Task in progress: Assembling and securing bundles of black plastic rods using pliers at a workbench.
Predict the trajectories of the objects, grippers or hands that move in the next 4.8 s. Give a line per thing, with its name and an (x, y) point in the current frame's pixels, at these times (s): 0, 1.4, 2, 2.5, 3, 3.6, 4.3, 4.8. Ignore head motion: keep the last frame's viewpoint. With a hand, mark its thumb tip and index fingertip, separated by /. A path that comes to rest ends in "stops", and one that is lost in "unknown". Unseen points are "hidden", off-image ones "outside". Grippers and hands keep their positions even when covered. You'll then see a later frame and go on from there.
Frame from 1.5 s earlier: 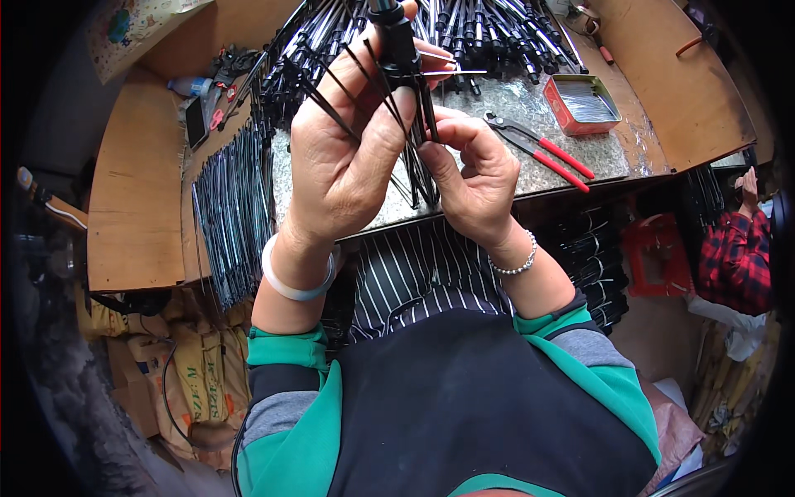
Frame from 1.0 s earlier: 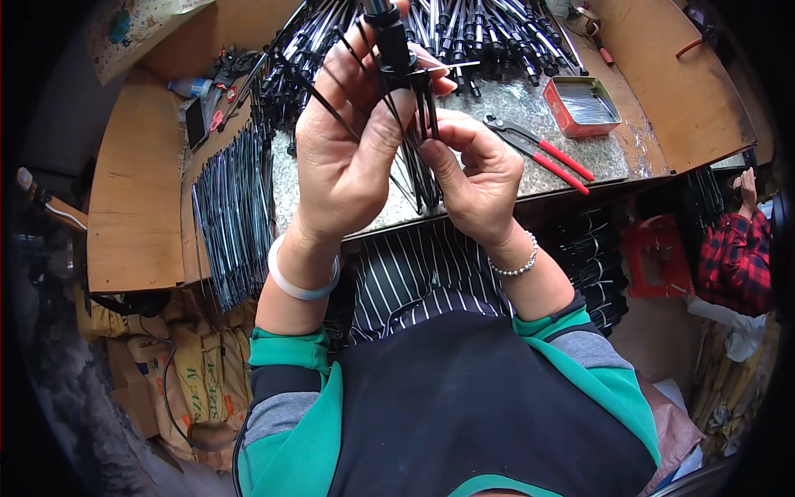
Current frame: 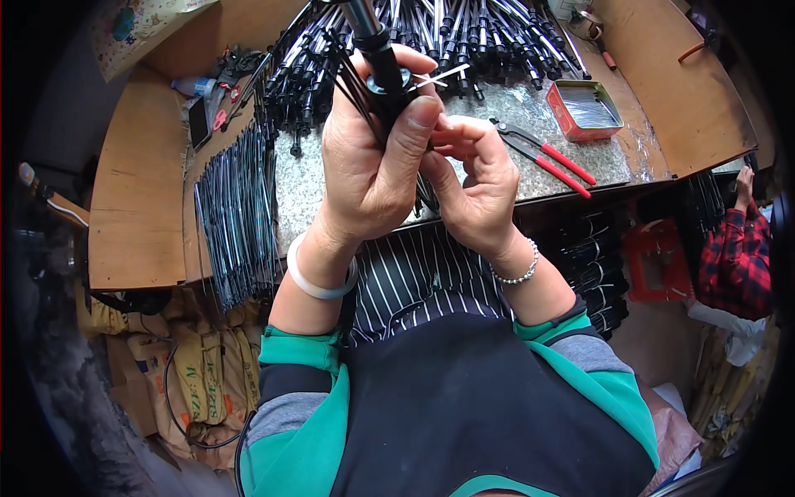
umbrella frame with shaft and black ribs: (400, 122) (414, 250) (368, 227) (370, 226) (373, 236) (374, 232) (382, 231) (361, 232)
red-handled pliers: (540, 154) (540, 154) (511, 177) (458, 231) (462, 267) (463, 264) (467, 230) (510, 145)
left hand: (429, 103)/(417, 49) (442, 232)/(446, 206) (392, 190)/(401, 173) (396, 192)/(407, 178) (406, 203)/(417, 184) (405, 199)/(414, 177) (412, 200)/(420, 178) (365, 179)/(380, 152)
right hand: (417, 157)/(427, 140) (450, 236)/(454, 254) (539, 216)/(540, 212) (493, 270)/(503, 249) (507, 338)/(484, 304) (491, 291)/(466, 257) (485, 253)/(488, 248) (522, 169)/(533, 143)

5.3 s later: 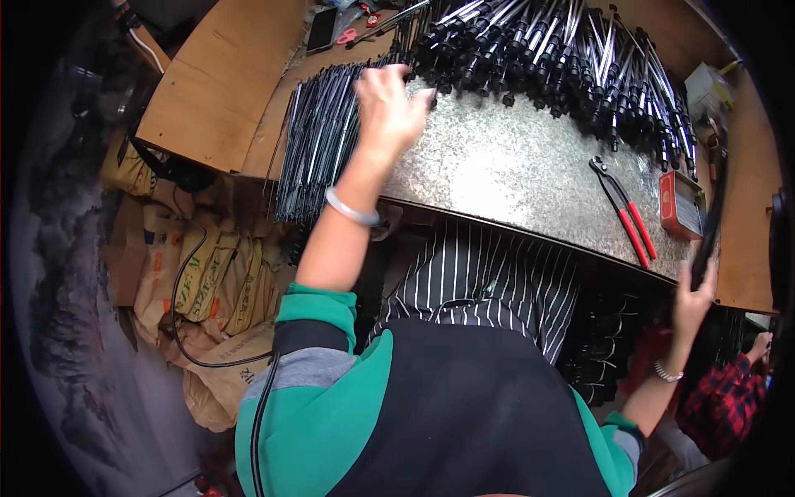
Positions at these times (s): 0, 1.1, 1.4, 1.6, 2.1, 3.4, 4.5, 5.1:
umbrella frame with shaft and black ribs: (712, 224) (718, 249) stops
red-handled pliers: (624, 206) (649, 216) (655, 229) stops
bundle of black umbrella ribs: hidden (320, 16) (544, 64) (618, 135) (515, 233) (517, 236) (596, 226) (611, 234)
left hand: (431, 92)/(402, 70) (343, 24)/(319, 21) (572, 85)/(546, 50) (592, 172)/(588, 133) (505, 277)/(513, 273) (495, 277)/(501, 301) (616, 177)/(608, 58) (620, 149)/(629, 101)
right hand: (687, 269)/(705, 259) (655, 245)/(671, 231) (594, 190)/(636, 129) (599, 126)/(609, 92) (577, 182)/(612, 161) (619, 264)/(609, 260) (587, 315)/(576, 281) (615, 301)/(606, 276)

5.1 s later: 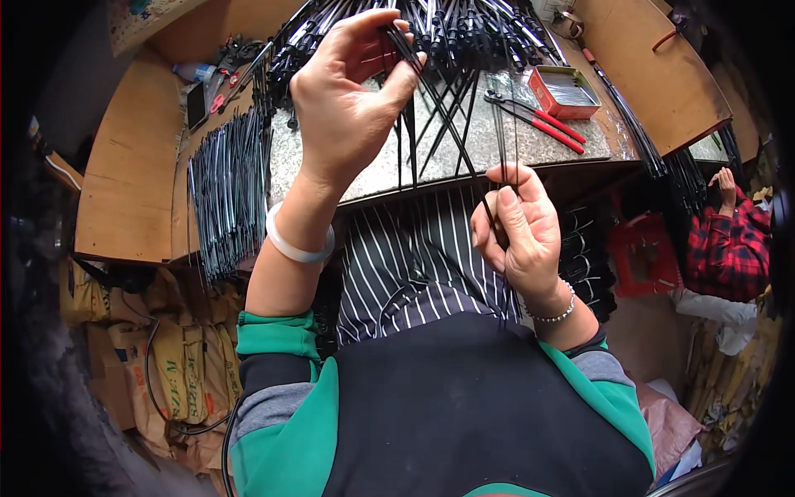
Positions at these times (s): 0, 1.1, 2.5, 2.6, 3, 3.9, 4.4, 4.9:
bundle of black umbrella ribs: (453, 130) (454, 112) (498, 83) (499, 81) (493, 90) (448, 140) (438, 145) (435, 144)
left hand: (416, 60)/(399, 20) (404, 55)/(388, 16) (247, 166)/(234, 168) (244, 165)/(235, 169) (280, 137)/(284, 136) (435, 59)/(449, 63) (440, 132)/(446, 117) (440, 159)/(437, 134)
right hand: (504, 187)/(484, 173) (542, 155)/(526, 149) (528, 119)/(490, 94) (525, 115)/(489, 91) (497, 102)/(472, 79) (479, 217)/(470, 213) (465, 153)/(465, 139) (427, 147)/(421, 137)

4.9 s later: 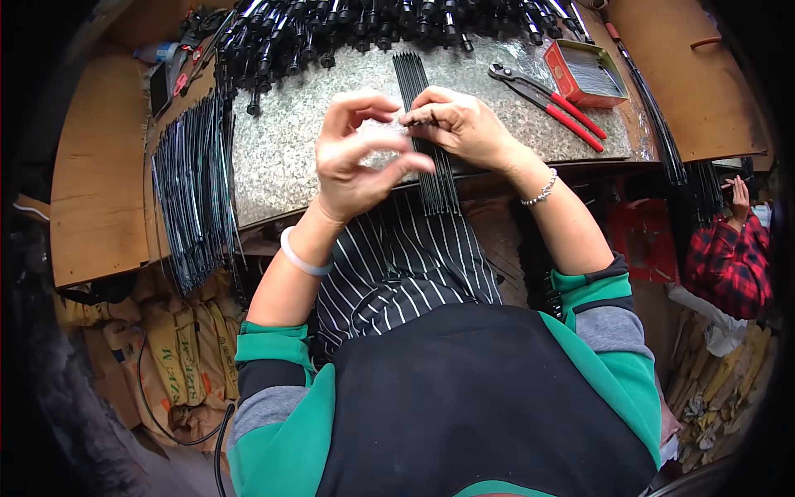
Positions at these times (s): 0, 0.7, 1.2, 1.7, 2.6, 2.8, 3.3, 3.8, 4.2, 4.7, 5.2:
bundle of black umbrella ribs: (425, 134) (424, 131) (428, 131) (427, 134) (427, 138) (427, 138) (429, 139) (433, 148) (432, 177) (399, 253) (392, 248)
thin silver wire: hidden hidden hidden (473, 132) (456, 145) (440, 146) (464, 181) (482, 208) (472, 261) (352, 362) (329, 351)
left hand: (430, 161)/(426, 131) (431, 143)/(479, 139) (430, 143)/(482, 137) (433, 141)/(479, 141) (432, 150)/(475, 144) (433, 152)/(470, 143) (457, 165)/(468, 146) (443, 229)/(462, 142) (432, 214)/(477, 183) (410, 332)/(425, 267) (389, 324)/(409, 260)
right hand: (415, 131)/(408, 118) (584, 75)/(583, 67) (582, 73)/(582, 63) (498, 144)/(492, 131) (474, 156)/(465, 138) (471, 153)/(461, 136) (455, 164)/(445, 145) (569, 67)/(572, 62) (584, 61)/(587, 59) (488, 170)/(488, 161) (483, 175)/(480, 161)

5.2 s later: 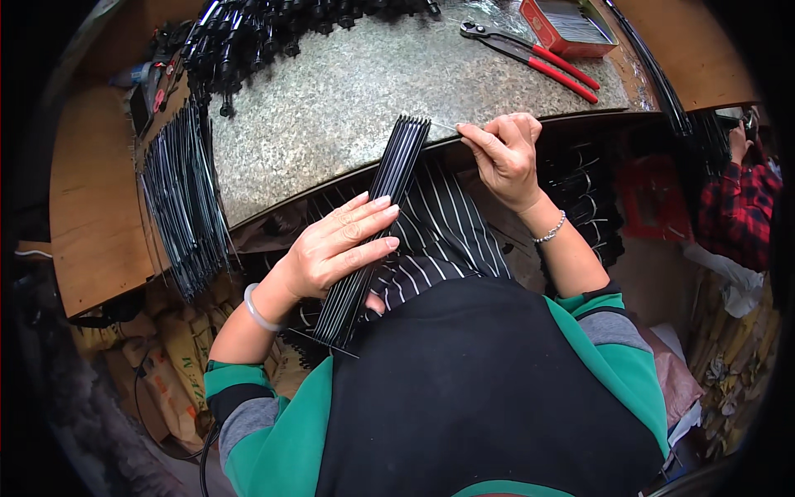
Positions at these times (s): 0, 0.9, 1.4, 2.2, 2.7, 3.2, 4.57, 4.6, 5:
bundle of black umbrella ribs: (376, 230) (374, 231) (373, 233) (339, 266) (507, 113) (508, 116) (385, 128) (385, 128) (382, 120)
thin silver wire: (323, 343) (312, 344) (312, 348) (278, 358) (510, 46) (497, 39) (321, 51) (322, 51) (327, 40)
thin silver wire: (442, 125) (428, 131) (424, 133) (434, 168) (458, 201) (481, 212) hidden hidden hidden
metal umbrella shaft with black hub: hidden hidden hidden hidden hidden outside (308, 194) (309, 192) (315, 177)
left hand: (382, 309)/(395, 240) (374, 311)/(393, 246) (372, 314)/(391, 252) (382, 338)/(399, 248) outside unknown
right hand: (468, 141)/(462, 127) (459, 146)/(448, 132) (460, 148)/(442, 134) (476, 237)/(438, 133) (475, 164)/(445, 146) (489, 144)/(464, 134) (380, 162)/(359, 163) (380, 161)/(358, 164) (377, 146)/(355, 160)

